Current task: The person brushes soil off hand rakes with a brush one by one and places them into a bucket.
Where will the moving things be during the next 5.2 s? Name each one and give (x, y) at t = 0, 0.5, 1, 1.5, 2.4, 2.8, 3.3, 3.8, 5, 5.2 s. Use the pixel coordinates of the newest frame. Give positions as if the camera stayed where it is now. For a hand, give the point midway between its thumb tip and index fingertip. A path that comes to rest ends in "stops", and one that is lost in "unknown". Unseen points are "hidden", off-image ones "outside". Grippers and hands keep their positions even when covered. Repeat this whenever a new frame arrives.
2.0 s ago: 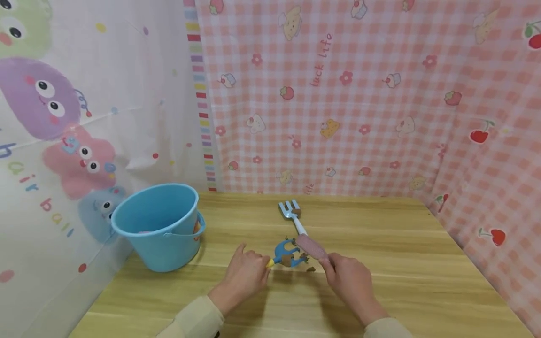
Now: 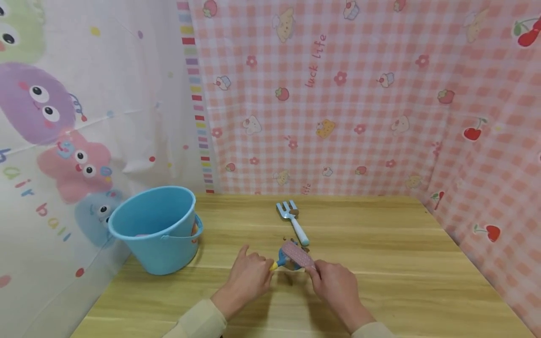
blue hand rake with yellow handle: (281, 260) (280, 258) (279, 254) (275, 249) (265, 243) (264, 243) (264, 243) (265, 239) (273, 239) (274, 241)
pink brush: (302, 257) (304, 253) (298, 253) (295, 246) (281, 239) (281, 238) (282, 236) (283, 229) (289, 236) (292, 236)
left hand: (268, 267) (267, 265) (267, 261) (264, 257) (254, 250) (254, 251) (254, 252) (255, 247) (264, 247) (264, 248)
right hand: (307, 265) (309, 262) (303, 262) (299, 255) (285, 247) (286, 245) (287, 245) (288, 240) (293, 245) (296, 245)

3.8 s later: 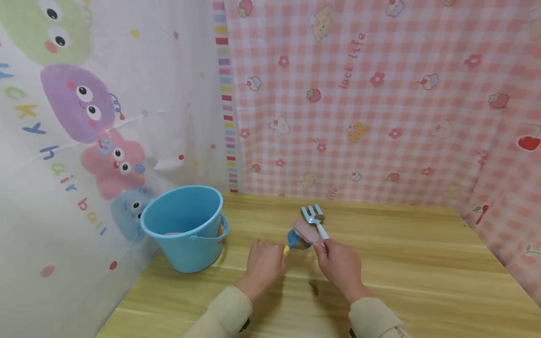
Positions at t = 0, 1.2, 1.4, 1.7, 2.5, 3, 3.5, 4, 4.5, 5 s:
blue hand rake with yellow handle: (292, 244) (300, 245) (301, 247) stops
pink brush: (311, 236) (317, 243) (320, 243) (329, 243) (320, 246) (321, 245) (332, 244) (316, 248) (319, 247) (322, 247)
left hand: (281, 252) (290, 253) (290, 254) (291, 256) stops
right hand: (316, 247) (321, 253) (324, 253) (331, 252) (324, 257) (325, 256) (335, 253) (320, 258) (323, 257) (327, 257)

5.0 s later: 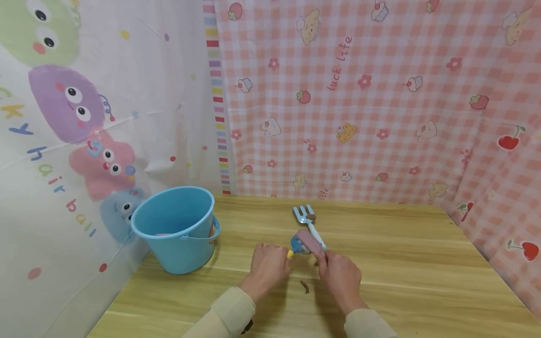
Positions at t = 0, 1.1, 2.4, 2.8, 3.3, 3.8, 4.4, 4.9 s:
pink brush: (313, 245) (316, 246) (317, 248) (309, 251) (310, 250) (315, 245) (318, 246) (324, 244)
right hand: (317, 255) (319, 257) (320, 257) (314, 259) (316, 259) (320, 254) (322, 258) (328, 254)

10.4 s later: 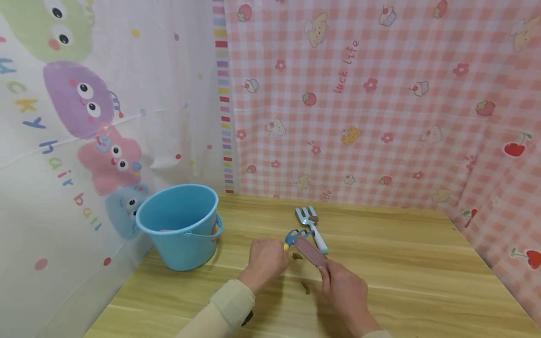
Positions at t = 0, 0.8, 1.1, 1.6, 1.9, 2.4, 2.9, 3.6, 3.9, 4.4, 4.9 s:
blue hand rake with yellow handle: (290, 240) (290, 238) (290, 237) (290, 233) (294, 237) (293, 242) (296, 240) (302, 246) stops
pink brush: (313, 253) (317, 250) (314, 247) (323, 243) (325, 241) (310, 249) (323, 240) (319, 244) (326, 238) (319, 244) (317, 248)
left hand: (278, 252) (278, 251) (279, 249) (279, 246) (283, 249) (283, 250) (283, 250) (287, 254) (290, 251) (292, 254) (293, 255)
right hand: (319, 263) (322, 261) (319, 259) (328, 256) (330, 252) (318, 258) (326, 251) (325, 254) (329, 250) (323, 256) (323, 258)

